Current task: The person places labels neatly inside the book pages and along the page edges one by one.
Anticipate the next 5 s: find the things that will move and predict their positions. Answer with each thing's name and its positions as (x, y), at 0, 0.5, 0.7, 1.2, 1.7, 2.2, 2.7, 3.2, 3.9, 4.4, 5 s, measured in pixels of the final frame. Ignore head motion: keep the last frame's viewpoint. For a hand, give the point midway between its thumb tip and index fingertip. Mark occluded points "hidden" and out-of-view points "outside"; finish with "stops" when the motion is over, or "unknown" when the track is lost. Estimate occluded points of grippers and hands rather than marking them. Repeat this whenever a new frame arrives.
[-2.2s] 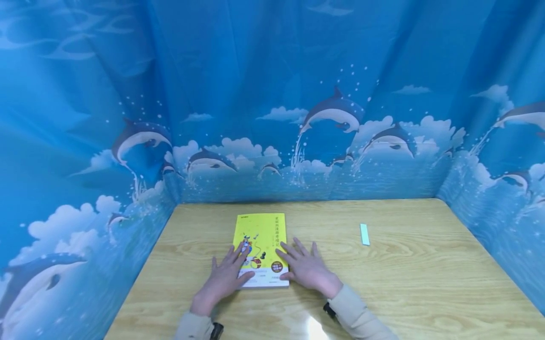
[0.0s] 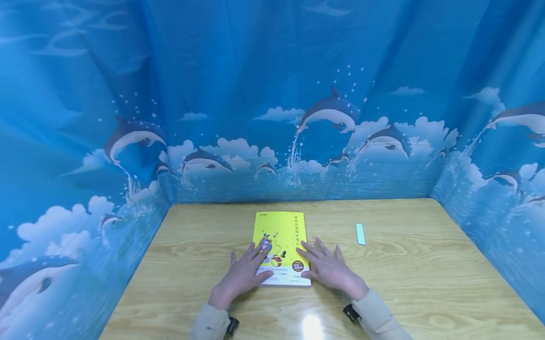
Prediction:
yellow paperback book: (280, 246) (283, 247) (286, 246) (289, 246) (292, 246) (295, 246) (298, 246) (301, 246) (305, 246) (308, 249) (309, 250)

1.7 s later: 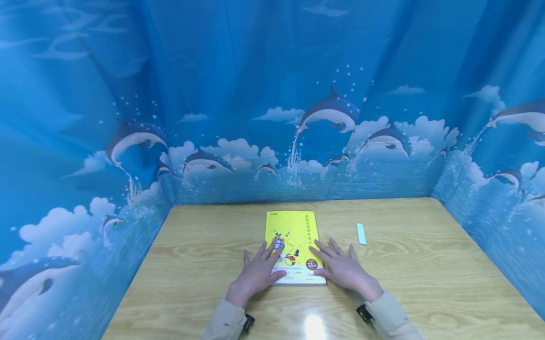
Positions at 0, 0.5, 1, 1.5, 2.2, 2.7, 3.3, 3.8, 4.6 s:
yellow paperback book: (293, 246) (296, 246) (299, 246) (302, 246) (306, 246) (309, 249) stops

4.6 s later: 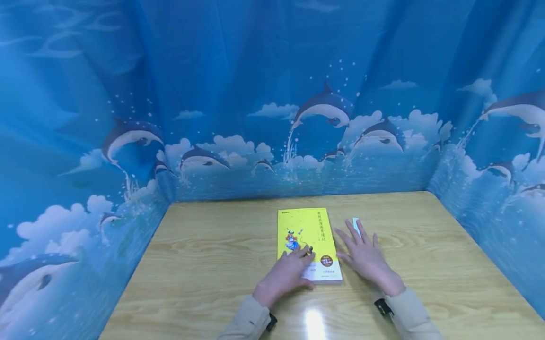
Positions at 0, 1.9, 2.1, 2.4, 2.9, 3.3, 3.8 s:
yellow paperback book: (306, 244) (303, 242) (302, 242) (300, 242) (292, 244) (285, 243) (283, 244)
left hand: (314, 271) (306, 258) (304, 258) (299, 252) (260, 219) (258, 224) (265, 247)

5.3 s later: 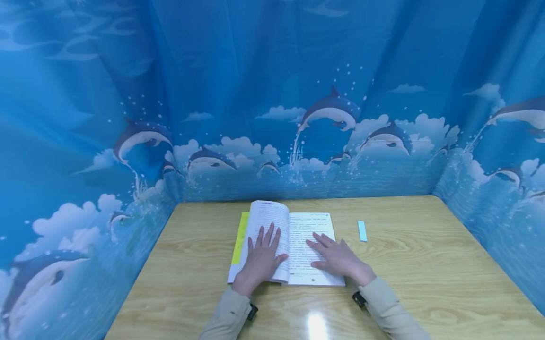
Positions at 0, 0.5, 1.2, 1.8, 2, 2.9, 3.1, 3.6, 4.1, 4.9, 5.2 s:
light blue sticky label pad: (362, 230) (362, 230) (362, 230) (362, 230) (362, 230) (362, 230) (362, 231) (362, 233) (363, 236) (362, 244) (361, 247)
right hand: (309, 252) (316, 252) (321, 256) (322, 258) (326, 253) (362, 235) stops

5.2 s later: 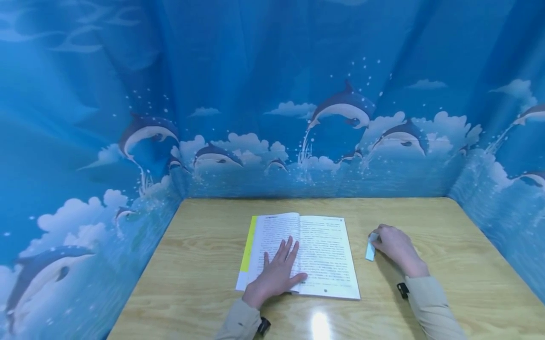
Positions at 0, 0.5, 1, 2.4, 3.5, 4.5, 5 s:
right hand: (373, 242) (373, 241) (374, 241) (373, 239) (376, 238) (367, 234) (360, 228)

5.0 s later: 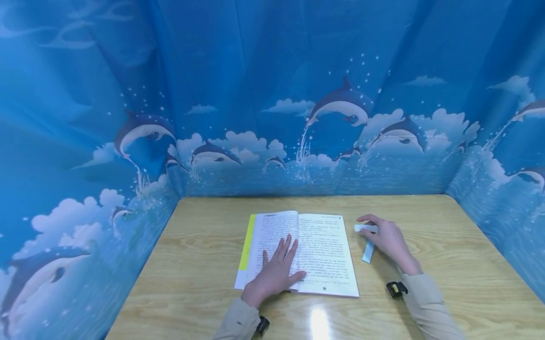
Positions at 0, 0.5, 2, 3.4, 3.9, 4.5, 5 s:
single light blue sticky label: (365, 228) (353, 225) (349, 228) (353, 231) stops
right hand: (359, 226) (346, 224) (343, 228) (367, 243) (366, 254) (372, 250) (374, 244)

